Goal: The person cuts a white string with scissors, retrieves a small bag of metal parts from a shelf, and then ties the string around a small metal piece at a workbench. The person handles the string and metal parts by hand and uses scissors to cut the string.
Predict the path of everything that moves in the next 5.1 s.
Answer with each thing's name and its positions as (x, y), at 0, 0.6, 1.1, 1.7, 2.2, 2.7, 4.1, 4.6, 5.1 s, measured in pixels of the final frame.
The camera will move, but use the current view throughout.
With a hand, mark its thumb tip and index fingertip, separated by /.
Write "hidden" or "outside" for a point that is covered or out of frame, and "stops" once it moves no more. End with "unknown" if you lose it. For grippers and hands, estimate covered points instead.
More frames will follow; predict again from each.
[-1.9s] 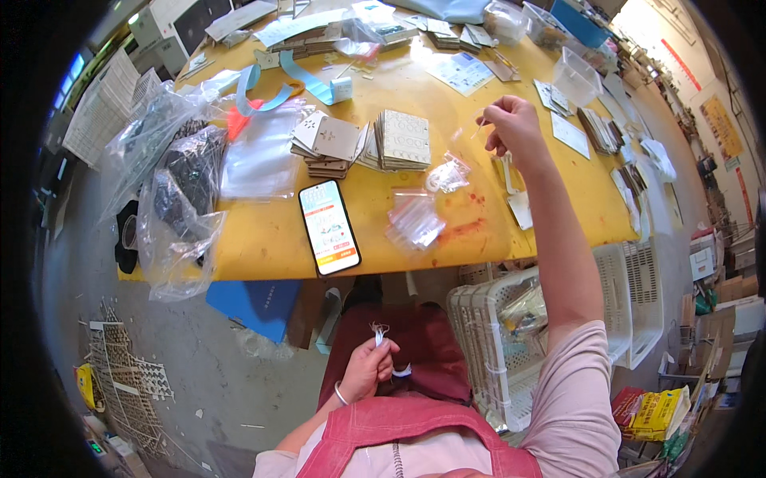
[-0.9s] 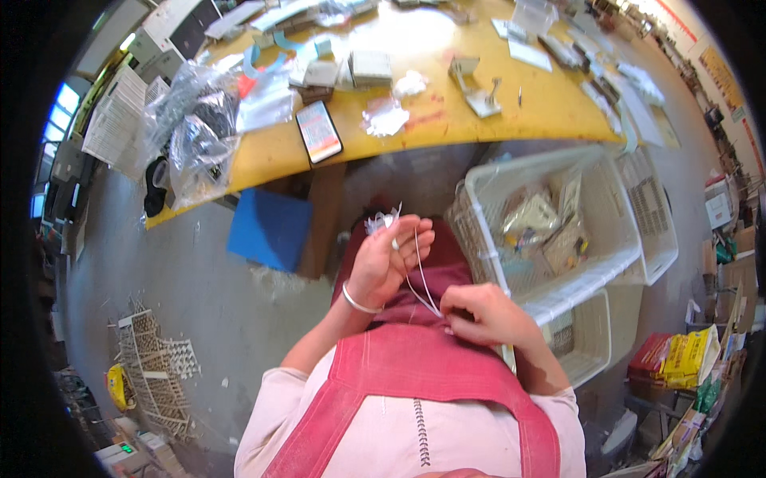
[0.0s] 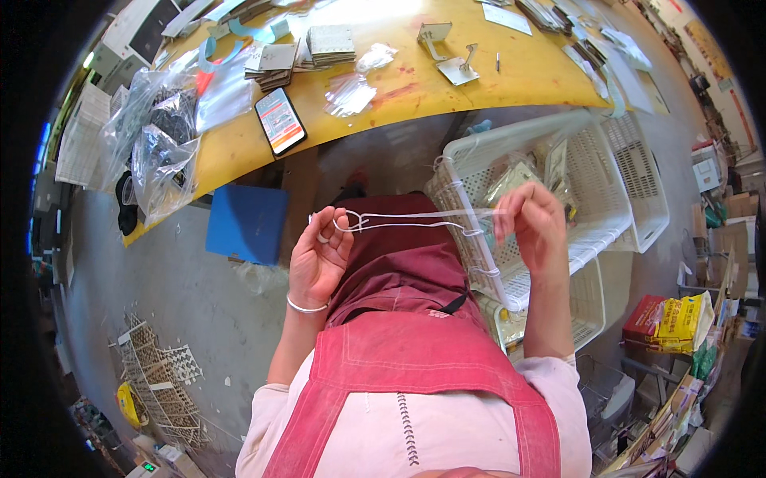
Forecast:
bundle of white strings: (340, 222) (337, 257) (344, 254) (348, 250) (370, 196) (356, 216) (394, 242) (390, 239) (385, 239)
white string piece: (431, 216) (490, 110) (499, 80) (497, 193) hidden hidden hidden hidden hidden
white string piece: hidden hidden hidden hidden (392, 215) (412, 61) hidden hidden hidden
left hand: (312, 216)/(328, 210) (325, 249)/(339, 246) (343, 253)/(359, 252) (348, 250)/(365, 248) (363, 202)/(386, 195) (358, 223)/(375, 223) (394, 246)/(410, 252) (393, 243)/(404, 249) (389, 241)/(401, 248)
right hand: (524, 212)/(512, 219) (518, 90)/(513, 104) (530, 62)/(519, 73) (495, 179)/(497, 186) (399, 229)/(389, 223) (418, 40)/(411, 47) (409, 239)/(406, 242) stops

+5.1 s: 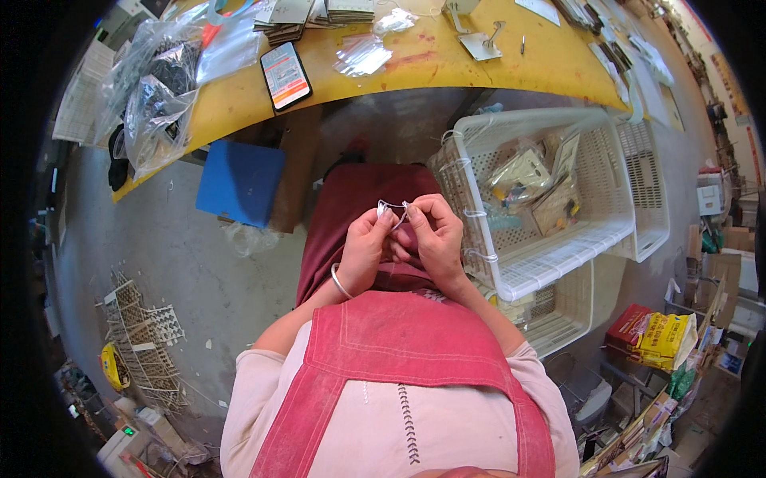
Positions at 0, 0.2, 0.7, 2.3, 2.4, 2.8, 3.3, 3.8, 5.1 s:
bundle of white strings: (384, 209) (391, 211) (371, 193) (406, 200) (402, 200) (411, 175) (366, 186) (415, 197) (379, 210)
white string piece: hidden hidden (405, 202) (423, 203) (427, 202) (454, 173) (501, 185) hidden hidden
left hand: (389, 212)/(400, 221) (400, 215)/(410, 223) (373, 197)/(384, 208) (409, 205)/(418, 218) (408, 205)/(416, 217) (420, 176)/(423, 188) (359, 175)/(375, 184) (410, 208)/(429, 206) (382, 211)/(391, 220)
right hand: (413, 210)/(413, 215) (414, 209)/(413, 213) (427, 193)/(427, 196) (429, 200)/(423, 198) (437, 194)/(434, 192) (483, 159)/(484, 157) (504, 178)/(499, 180) (420, 220)/(416, 220) (484, 222)/(486, 218)

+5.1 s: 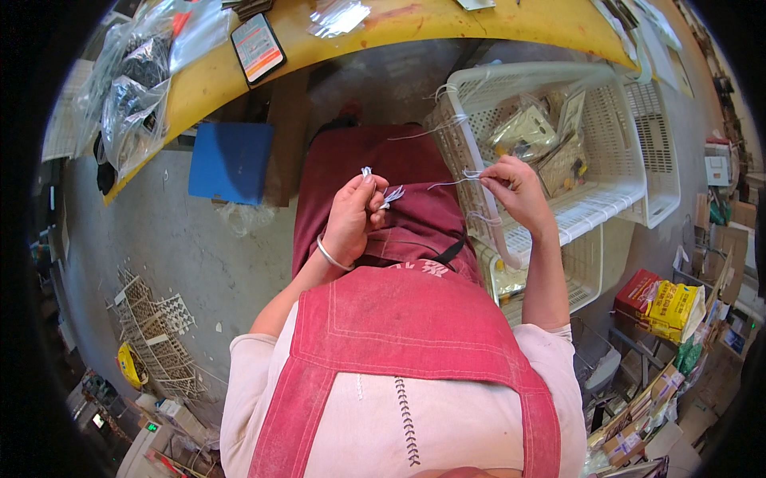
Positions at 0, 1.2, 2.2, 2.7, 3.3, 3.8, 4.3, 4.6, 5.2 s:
bundle of white strings: (369, 177) (427, 210) (449, 211) (388, 173) (436, 203) (444, 211) (435, 208) (437, 213) (443, 228)
white string piece: hidden hidden hidden hidden hidden (459, 219) (552, 240) (517, 258) hidden
left hand: (371, 178)/(382, 186) (427, 216)/(438, 224) (450, 219)/(449, 229) (385, 177)/(390, 183) (434, 206)/(455, 208) (436, 210)/(452, 214) (433, 210)/(447, 218) (435, 215)/(448, 224) (449, 251)/(454, 267)
right hand: (485, 184)/(487, 179) (439, 220)/(441, 212) (546, 209)/(548, 204) (537, 209)/(548, 202) (447, 236)/(457, 217) (464, 240)/(465, 237) (550, 247)/(547, 244) (520, 267)/(519, 269) (457, 247)/(447, 247)

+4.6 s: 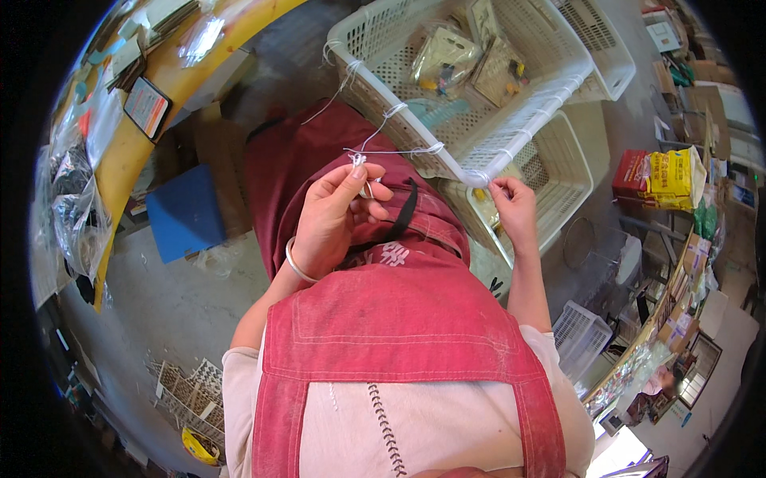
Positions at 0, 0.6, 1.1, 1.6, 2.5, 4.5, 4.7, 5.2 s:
bundle of white strings: (360, 165) (373, 177) (390, 174) (380, 180) (382, 177) (380, 173) (373, 173) (368, 175)
white string piece: hidden hidden hidden (423, 176) (507, 136) hidden hidden hidden
white string piece: hidden hidden hidden hidden hidden (397, 174) (399, 170) (560, 125)
left hand: (358, 168)/(378, 171) (390, 198)/(405, 212) (384, 186)/(403, 197) (383, 183)/(394, 201) (382, 182)/(391, 200) (385, 183)/(394, 193) (378, 179)/(387, 191) (372, 178)/(382, 192)
right hand: (490, 187)/(490, 188) (395, 190)/(385, 195) (412, 167)/(403, 174) (464, 147)/(457, 146) (514, 143)/(514, 137) (406, 177)/(399, 180) (425, 161)/(418, 160) (573, 133)/(570, 131)

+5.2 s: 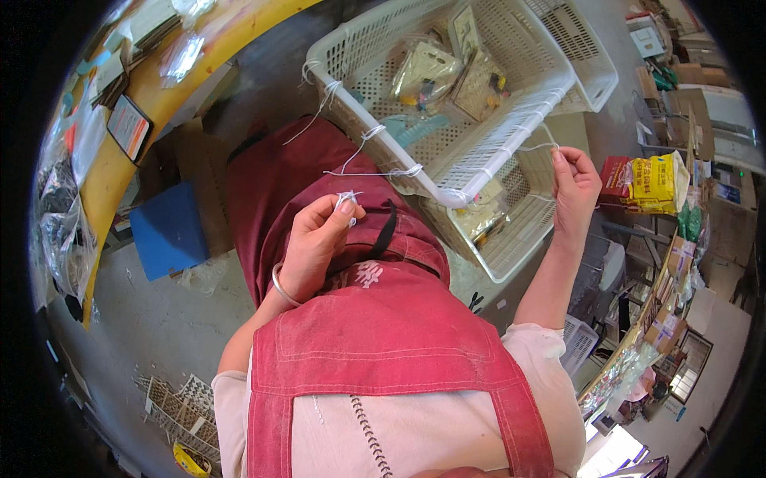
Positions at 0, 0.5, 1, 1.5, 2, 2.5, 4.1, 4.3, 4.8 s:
bundle of white strings: (347, 201) (346, 200) (361, 197) (357, 193) (359, 192) (370, 191) (353, 196) (352, 195) (344, 193)
white string piece: (541, 145) (503, 148) hidden hidden hidden hidden hidden hidden hidden
white string piece: hidden hidden hidden (390, 197) (571, 113) hidden hidden hidden hidden
left hand: (351, 204)/(360, 218) (350, 204)/(360, 217) (363, 207)/(380, 222) (353, 208)/(370, 223) (356, 202)/(371, 217) (368, 198)/(383, 215) (360, 206)/(376, 214) (364, 208)/(376, 217) (359, 205)/(372, 213)
right hand: (554, 153)/(551, 150) (516, 153)/(519, 147) (403, 207)/(393, 207) (429, 176)/(416, 176) (553, 121)/(553, 116) (515, 147)/(516, 146) (370, 193)/(364, 198) stops

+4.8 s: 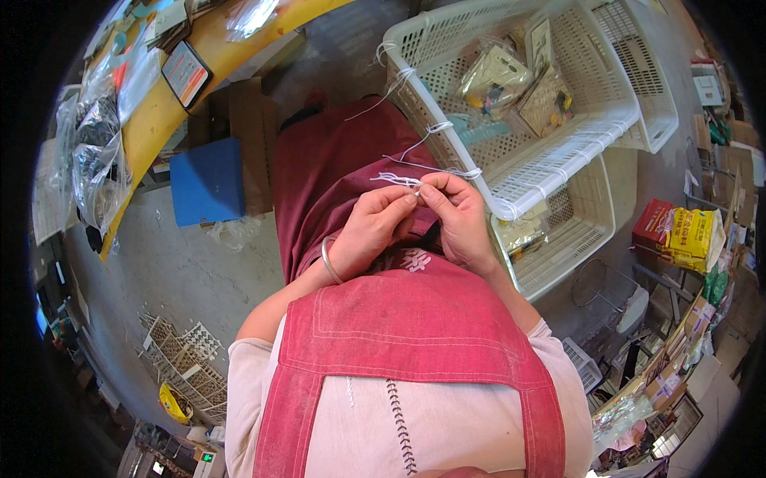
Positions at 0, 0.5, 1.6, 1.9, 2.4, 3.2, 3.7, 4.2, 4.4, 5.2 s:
bundle of white strings: (401, 182) (409, 182) (405, 182) (410, 180) (420, 183) (383, 182) (390, 172) (397, 162) (393, 169) (394, 169)
white string piece: hidden hidden hidden hidden (479, 171) (638, 134) (596, 139) (600, 143) (598, 139) (596, 138)
left hand: (415, 197)/(425, 207) (408, 190)/(409, 194) (402, 186)/(405, 193) (402, 189)/(403, 194) (399, 189)/(399, 195) (369, 179)/(371, 184) (376, 173)/(378, 179) (382, 170)/(383, 174) stops
right hand: (425, 188)/(421, 186) (422, 190)/(417, 187) (418, 191)/(414, 189) (412, 194)/(408, 196) (519, 173)/(519, 182) (640, 141)/(639, 140) (596, 145)/(596, 144) stops

